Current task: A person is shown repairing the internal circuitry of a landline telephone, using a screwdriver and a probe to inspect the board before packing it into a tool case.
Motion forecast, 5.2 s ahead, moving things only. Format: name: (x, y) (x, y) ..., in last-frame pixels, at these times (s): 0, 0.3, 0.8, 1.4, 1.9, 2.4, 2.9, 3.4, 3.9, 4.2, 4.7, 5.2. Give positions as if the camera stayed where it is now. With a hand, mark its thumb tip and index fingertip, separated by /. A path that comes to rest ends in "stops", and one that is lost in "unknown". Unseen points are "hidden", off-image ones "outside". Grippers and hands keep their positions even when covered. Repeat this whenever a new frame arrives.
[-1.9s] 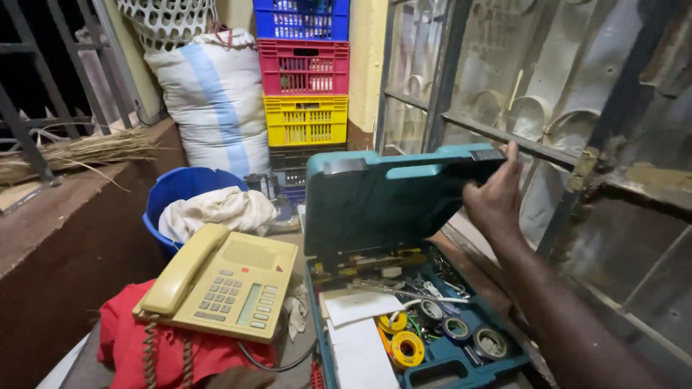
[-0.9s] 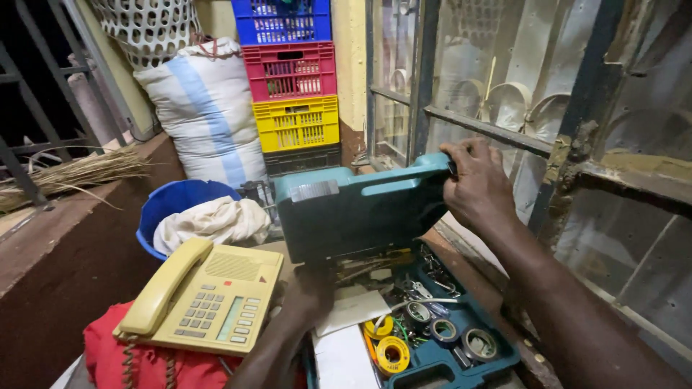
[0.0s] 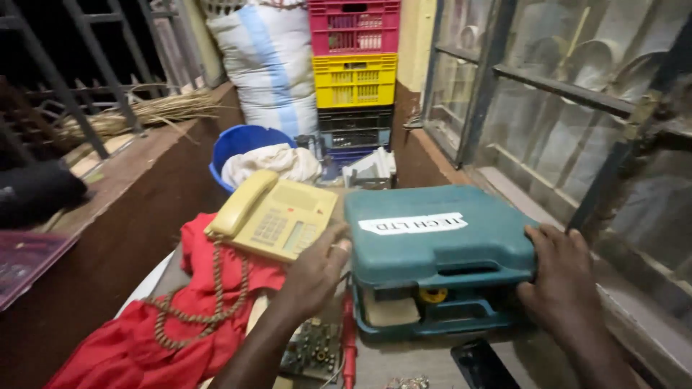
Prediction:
teal plastic tool case: (438, 251) (434, 259) (441, 257) (441, 264) stops
black smartphone: (484, 367) (484, 367) (484, 367) (484, 367) (484, 367) (484, 367) (484, 387) (454, 326) (243, 344) (235, 334) (513, 388) outside
left hand: (344, 247)/(348, 226) (332, 309)/(331, 309) (387, 327)/(391, 291) (389, 338)/(398, 299) (372, 345)/(394, 304) (384, 345)/(395, 301) (294, 377)/(301, 338) outside/(247, 372) outside outside outside outside/(220, 359)
right hand: (529, 287)/(533, 230) (508, 313)/(521, 255) (544, 321)/(541, 293) (561, 318)/(556, 322) (546, 322)/(544, 327) (539, 331)/(549, 324) outside/(510, 377) (457, 362)/(481, 307) (270, 365)/(283, 319) (261, 360)/(276, 306) outside/(539, 367) outside/(499, 378)

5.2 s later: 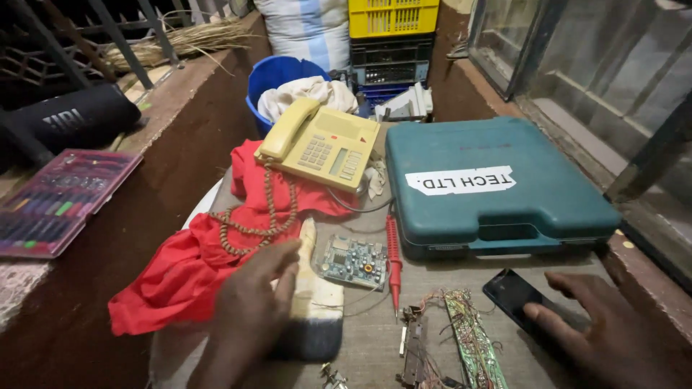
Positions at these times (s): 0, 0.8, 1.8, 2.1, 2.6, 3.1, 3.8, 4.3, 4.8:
black smartphone: (532, 311) (544, 294) stops
long circuit boards with colored wires: (454, 344) (458, 342) (463, 343) (460, 342) (460, 344) (451, 331) (469, 315) (474, 311) (447, 307)
small square circuit board: (354, 261) (354, 261) (354, 261) (354, 261) (354, 261) (354, 261) (368, 257) (368, 207) (405, 278)
left hand: (290, 275)/(294, 246) (348, 299)/(352, 280) (415, 335)/(429, 334) (408, 335)/(426, 327) (408, 333)/(425, 328) (432, 325)/(436, 319) (350, 265)/(348, 254) (363, 234)/(345, 230) (384, 301)/(385, 282)
right hand: (527, 317)/(552, 286) (481, 322)/(504, 318) (490, 317)/(494, 315) (489, 314)/(490, 312) (485, 313)/(484, 311) (454, 326)/(437, 302) (481, 309)/(467, 294) (486, 302)/(468, 283) (458, 285)/(447, 274)

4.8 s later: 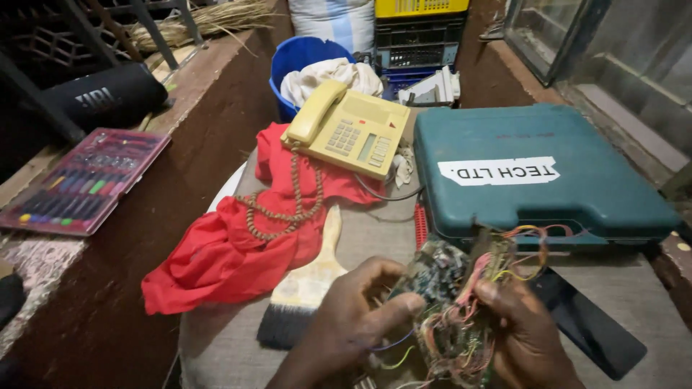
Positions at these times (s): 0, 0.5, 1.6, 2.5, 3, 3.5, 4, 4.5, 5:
long circuit boards with colored wires: (474, 308) (518, 317) (505, 283) hidden hidden (412, 291) (436, 284) (304, 329) (375, 298)
small square circuit board: (432, 279) (463, 302) (461, 294) hidden hidden (376, 320) (399, 305) hidden hidden
red fabric bag: (222, 257) (222, 257) (222, 257) (287, 252) (325, 257) (299, 282) (301, 291) (292, 281) (284, 275)
left hand: (411, 303)/(411, 282) outside/(383, 386) (277, 291)/(286, 262) (404, 208)/(405, 190) (296, 285)/(241, 256) (238, 310)/(245, 294) (248, 365)/(268, 337) (235, 279)/(247, 319) (315, 347)/(315, 317)
right hand: (488, 287)/(476, 275) (517, 310)/(481, 264) (385, 233)/(371, 224) unknown

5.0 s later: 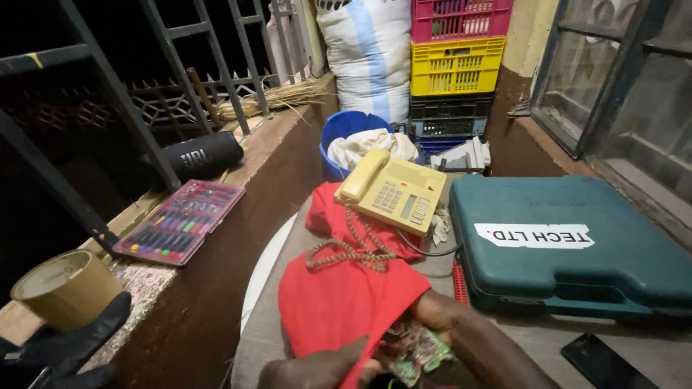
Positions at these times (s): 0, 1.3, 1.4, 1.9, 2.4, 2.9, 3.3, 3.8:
long circuit boards with colored wires: (413, 348) (317, 227) (309, 223) hidden hidden hidden hidden hidden
red fabric bag: (346, 308) (306, 227) (305, 225) (317, 234) (333, 262) (263, 249) (274, 274) (320, 289)
wide paintbrush with black bristles: (368, 319) (368, 319) (368, 319) (368, 319) (368, 319) (357, 338) (377, 342) (385, 317)
left hand: (369, 375)/(370, 348) (209, 154)/(231, 151) (210, 150)/(227, 144) (211, 134)/(219, 113) (365, 265)/(355, 244) (260, 227)/(249, 214) (232, 247)/(240, 231) (298, 273)/(316, 281)
right hand: (369, 334)/(358, 342) (364, 286)/(376, 254) (380, 234)/(382, 232) (366, 173)/(366, 168) (325, 199)/(316, 199) (353, 366)/(376, 310) (387, 349)/(393, 307) (343, 337)/(343, 265)

